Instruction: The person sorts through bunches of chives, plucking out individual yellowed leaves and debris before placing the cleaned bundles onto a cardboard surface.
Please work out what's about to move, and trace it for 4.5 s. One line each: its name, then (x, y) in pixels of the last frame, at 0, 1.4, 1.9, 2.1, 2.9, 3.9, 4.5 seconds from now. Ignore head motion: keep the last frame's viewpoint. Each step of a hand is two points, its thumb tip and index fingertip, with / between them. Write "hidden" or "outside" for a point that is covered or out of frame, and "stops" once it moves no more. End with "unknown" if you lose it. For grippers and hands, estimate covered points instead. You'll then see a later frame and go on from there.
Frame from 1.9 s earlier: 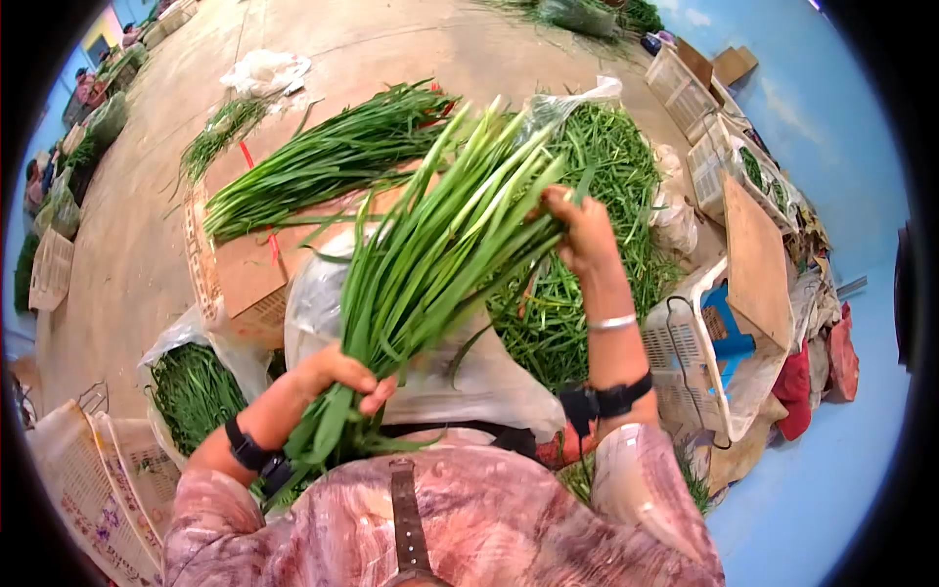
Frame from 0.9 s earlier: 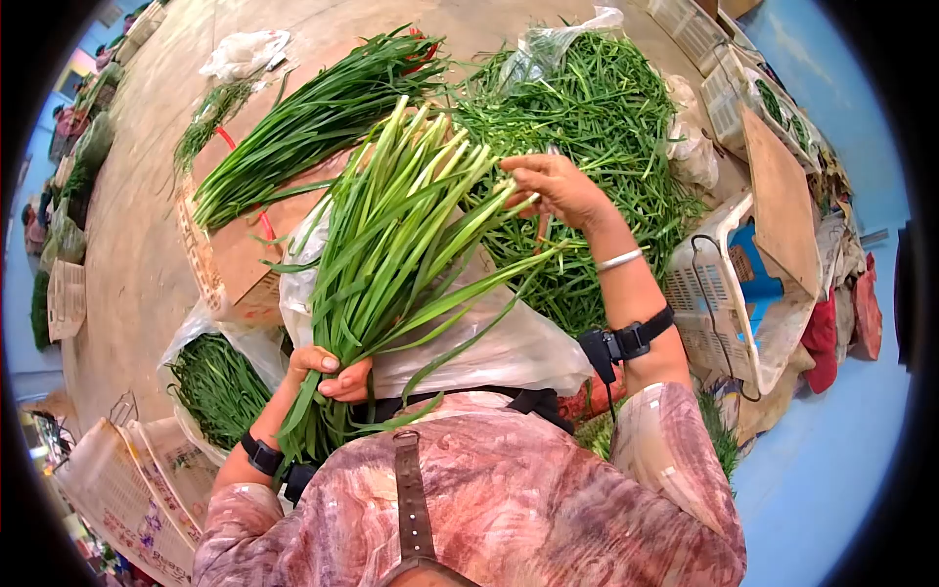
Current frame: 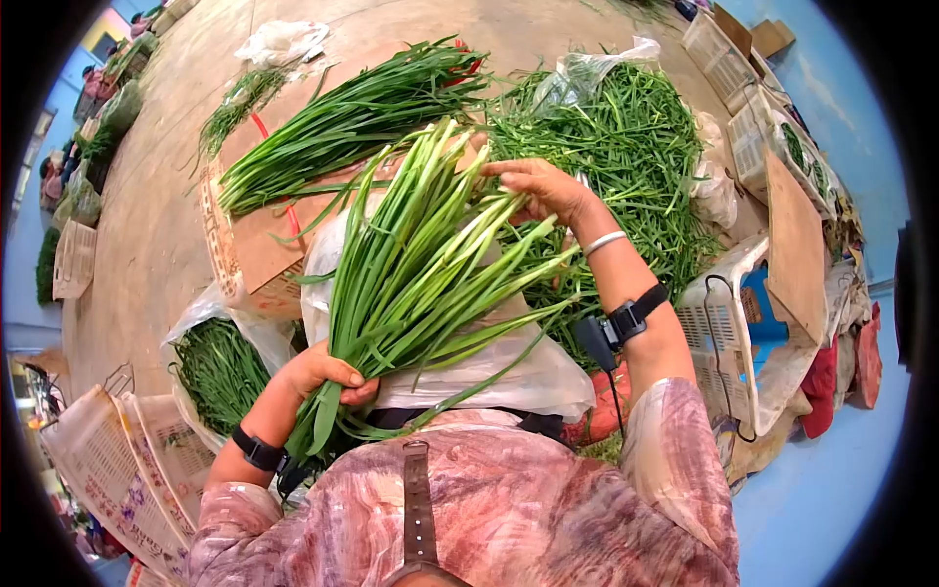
bunch of green chives: (406, 274) (419, 283) (422, 282) (421, 279) (422, 294) (378, 293) (358, 271)
left hand: (361, 379)/(382, 367) (362, 373)/(389, 347) (377, 377)/(406, 353) (374, 374)/(407, 352) (388, 389)/(404, 352) (328, 347)/(361, 302) (282, 296)/(321, 259)
right hand: (500, 176)/(485, 168) (540, 200)/(538, 195) (561, 192)/(557, 199) (579, 222)/(572, 230) (496, 145)/(495, 132) (525, 205)/(524, 197) (553, 265)/(550, 252)

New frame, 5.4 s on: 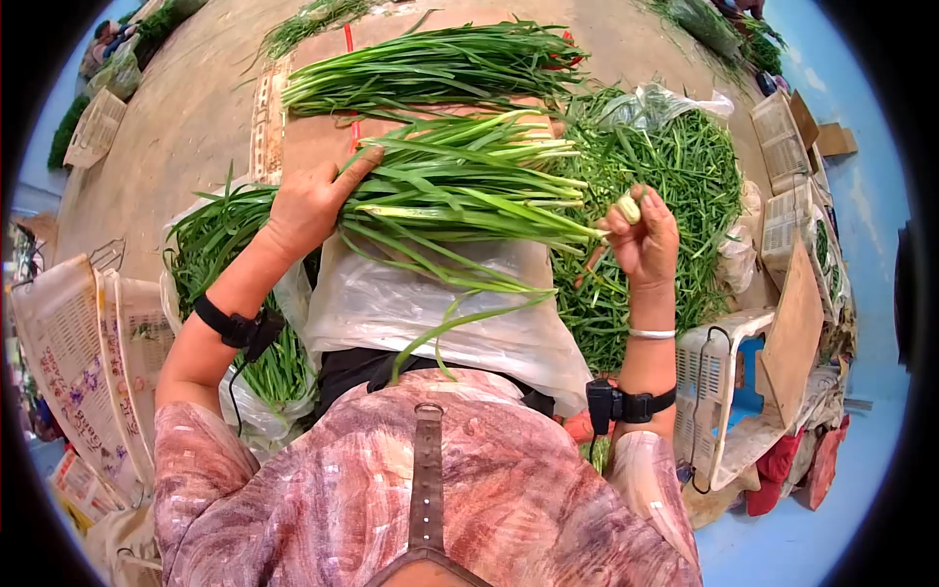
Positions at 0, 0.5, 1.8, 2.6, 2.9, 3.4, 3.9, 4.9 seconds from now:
left hand: (340, 187)/(380, 146) (328, 196)/(372, 144) (340, 199)/(363, 141) (351, 211)/(349, 143) (351, 210)/(352, 144) (351, 210)/(354, 144) (358, 209)/(354, 144) (344, 192)/(384, 152)
right hand: (648, 193)/(636, 189) (565, 216)/(570, 201) (573, 273)/(571, 271) (510, 189)/(514, 208) (521, 250)/(511, 260) (660, 249)/(682, 237) (584, 230)/(587, 209) (531, 223)/(536, 219)

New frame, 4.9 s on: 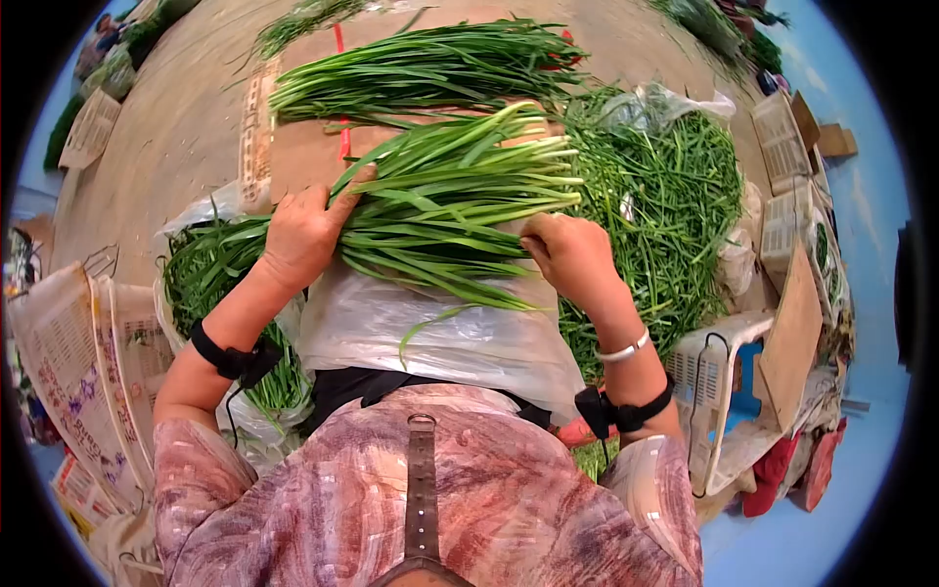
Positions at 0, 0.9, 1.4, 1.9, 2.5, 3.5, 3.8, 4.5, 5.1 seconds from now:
bunch of green chives: (418, 203) (427, 206) (426, 210) (431, 210) (429, 208) (422, 235) (416, 236) (422, 236) (420, 250)
left hand: (332, 205)/(371, 163) (333, 216)/(379, 163) (332, 217)/(382, 163) (333, 218)/(385, 164) (331, 215)/(379, 164) (341, 216)/(377, 179) (335, 219)/(362, 169) (342, 224)/(376, 182) (341, 227)/(376, 186)
right hand: (526, 236)/(532, 232) (541, 232)/(546, 226) (534, 210)/(534, 213) (544, 242)/(545, 225) (624, 240)/(620, 222) (553, 203)/(560, 178) (559, 285)/(555, 268) (609, 207)/(636, 163) (607, 278)/(605, 272)

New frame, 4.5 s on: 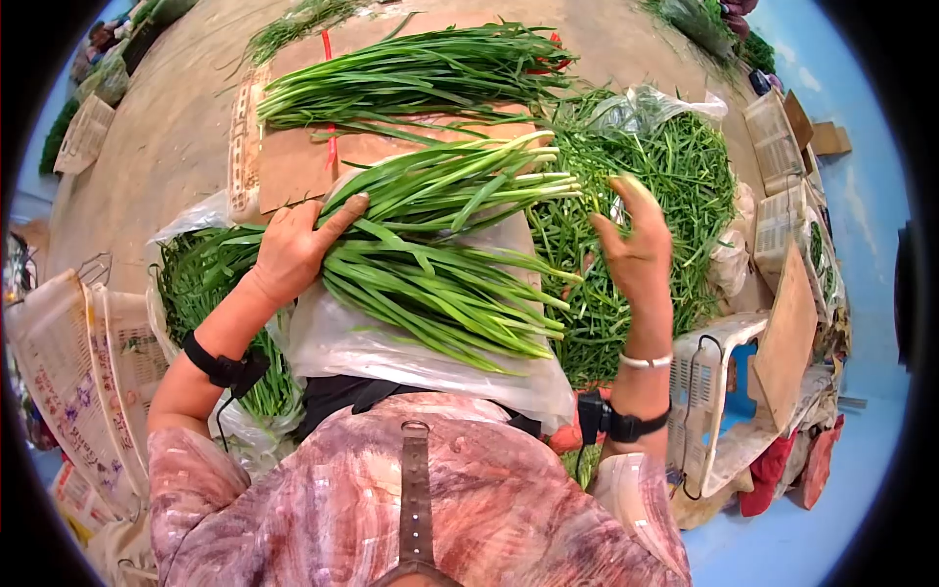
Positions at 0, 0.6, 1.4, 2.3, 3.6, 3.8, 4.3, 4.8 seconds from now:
bunch of green chives: (408, 245) (406, 260) (400, 257) (405, 261) (397, 281) (397, 282) (360, 287) (398, 276)
single chive leaf: hidden hidden hidden hidden hidden hidden (500, 246) (687, 218)
left hand: (328, 235)/(360, 192) (327, 238)/(360, 196) (324, 240)/(357, 197) (332, 245)/(374, 221) (330, 260)/(357, 220) (331, 258)/(352, 215) (307, 254)/(329, 212) (312, 256)/(337, 212)
right hand: (597, 213)/(624, 168) (596, 285)/(593, 279) (517, 183)/(509, 168) (510, 193)/(513, 182) (584, 173)/(582, 173) (639, 232)/(658, 208) (417, 270)/(404, 265) (747, 234)/(733, 211)

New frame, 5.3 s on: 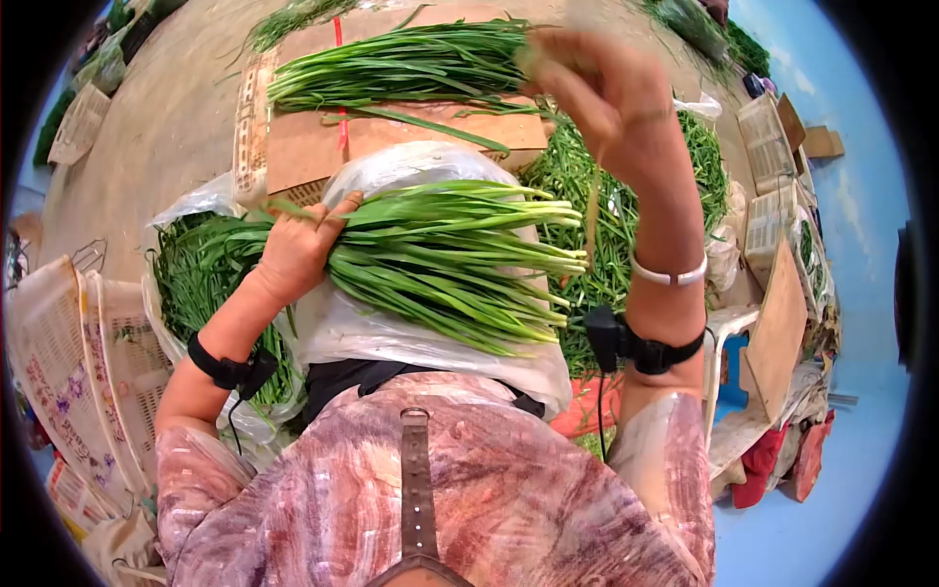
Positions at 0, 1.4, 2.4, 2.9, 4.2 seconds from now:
bunch of green chives: (411, 249) (478, 259) (383, 252) (373, 255) (398, 257)
left hand: (327, 233)/(355, 190) (373, 369)/(400, 338) (349, 331)/(385, 320) (343, 348)/(379, 337) (330, 352)/(342, 374)
right hand: (535, 76)/(530, 45) (718, 100)/(672, 77) (514, 168)/(492, 151) (444, 98)/(423, 90) (582, 224)/(515, 211)

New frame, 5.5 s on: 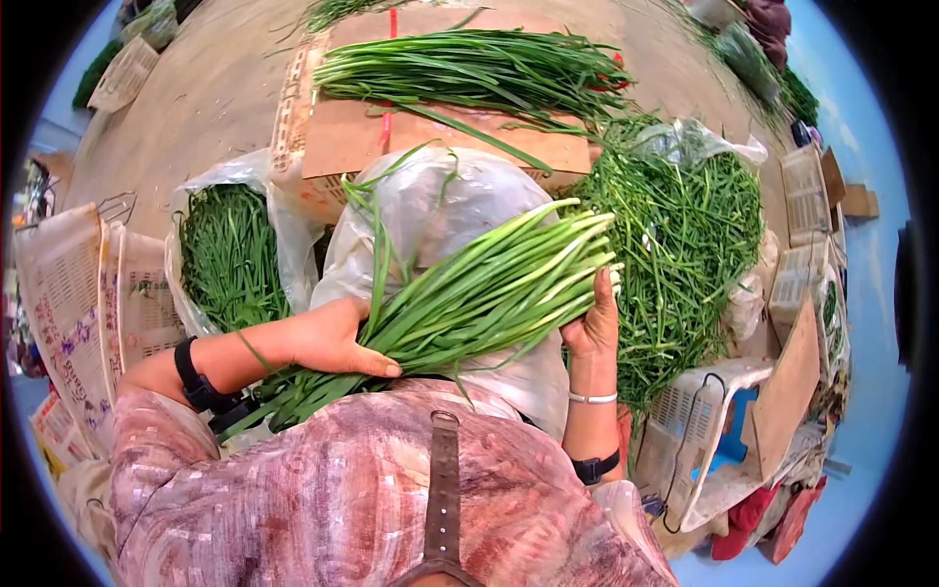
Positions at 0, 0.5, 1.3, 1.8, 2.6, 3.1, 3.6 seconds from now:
bunch of green chives: (452, 305) (452, 303) (450, 337) (442, 342) (487, 323) (517, 278) (777, 255)
left hand: (390, 369)/(398, 327) (529, 235)/(534, 172) (423, 168)/(407, 121) (364, 160)/(364, 157) (468, 264)/(514, 220) (441, 207)/(473, 177) (482, 170)/(505, 126)
right hand: (605, 265)/(584, 242) (606, 260)/(579, 236) (621, 274)/(613, 243) (622, 274)/(614, 238) (605, 234)/(602, 180) (748, 211)/(739, 175) (890, 235)/(892, 236)

